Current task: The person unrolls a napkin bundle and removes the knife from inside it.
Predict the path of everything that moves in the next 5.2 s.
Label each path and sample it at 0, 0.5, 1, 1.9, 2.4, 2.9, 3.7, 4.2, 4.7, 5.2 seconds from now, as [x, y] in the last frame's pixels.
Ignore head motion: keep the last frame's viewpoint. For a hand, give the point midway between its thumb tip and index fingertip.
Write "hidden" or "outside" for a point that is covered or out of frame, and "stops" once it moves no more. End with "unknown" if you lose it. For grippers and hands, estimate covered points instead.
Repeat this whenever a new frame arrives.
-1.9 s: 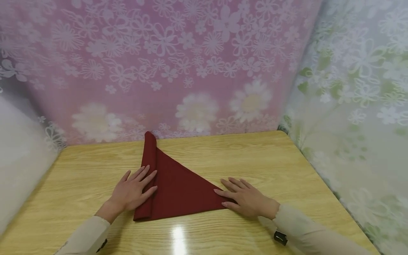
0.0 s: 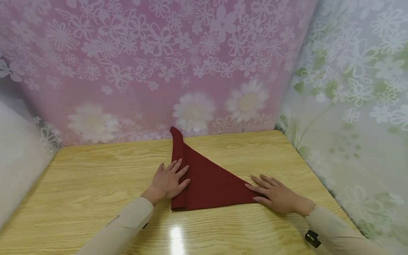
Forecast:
dark red cloth napkin: [205, 181] [204, 181] [205, 181] [204, 181] [203, 181] [196, 180] stops

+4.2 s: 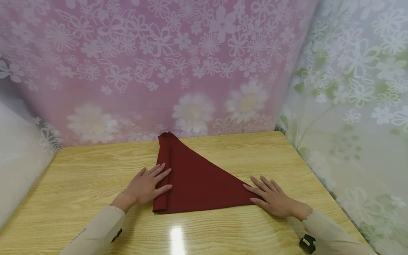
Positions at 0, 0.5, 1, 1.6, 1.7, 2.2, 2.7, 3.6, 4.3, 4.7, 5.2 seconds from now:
dark red cloth napkin: [193, 181] [193, 181] [193, 180] [192, 180] [191, 180] [189, 180] [184, 181] stops
left hand: [175, 177] [181, 174] [176, 176] [172, 176] [172, 176] [164, 176] [159, 176] unknown

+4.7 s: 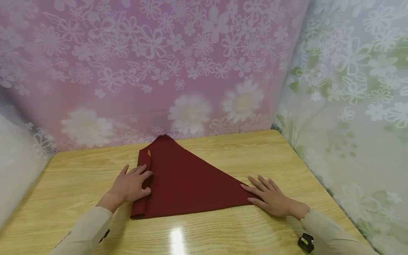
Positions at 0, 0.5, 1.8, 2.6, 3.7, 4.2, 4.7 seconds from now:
dark red cloth napkin: [181, 182] [180, 182] [175, 182] [176, 182] [175, 183] [174, 182] [171, 183]
gold table knife: [149, 154] [149, 154] hidden [139, 158] [139, 160] [136, 161] [124, 168]

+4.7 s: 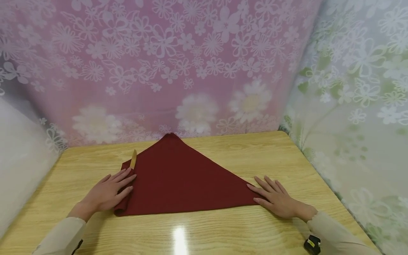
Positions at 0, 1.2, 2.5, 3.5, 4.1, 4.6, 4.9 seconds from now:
gold table knife: [133, 164] [133, 164] [130, 166] [120, 173] stops
left hand: [139, 181] [139, 182] [136, 185] [126, 189] [135, 190] [131, 192] [128, 192]

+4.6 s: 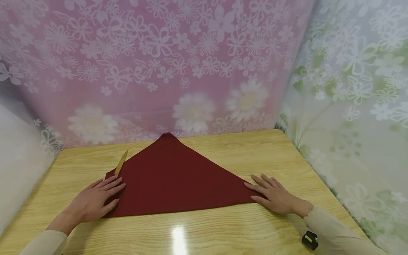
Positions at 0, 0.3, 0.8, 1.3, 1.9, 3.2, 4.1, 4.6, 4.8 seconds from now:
left hand: [128, 192] [125, 192] [123, 192] [117, 192] [111, 194] [118, 196] [103, 197] [109, 197] [111, 198]

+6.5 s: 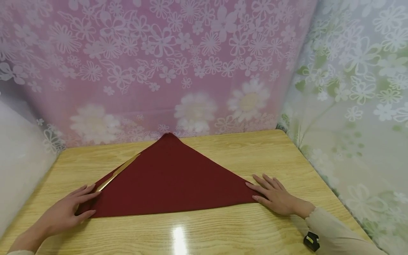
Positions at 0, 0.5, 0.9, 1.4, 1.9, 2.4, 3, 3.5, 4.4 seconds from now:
left hand: [106, 202] [94, 203] [92, 204] [89, 207] [80, 207] [73, 208] [67, 209] [66, 208] [62, 206]

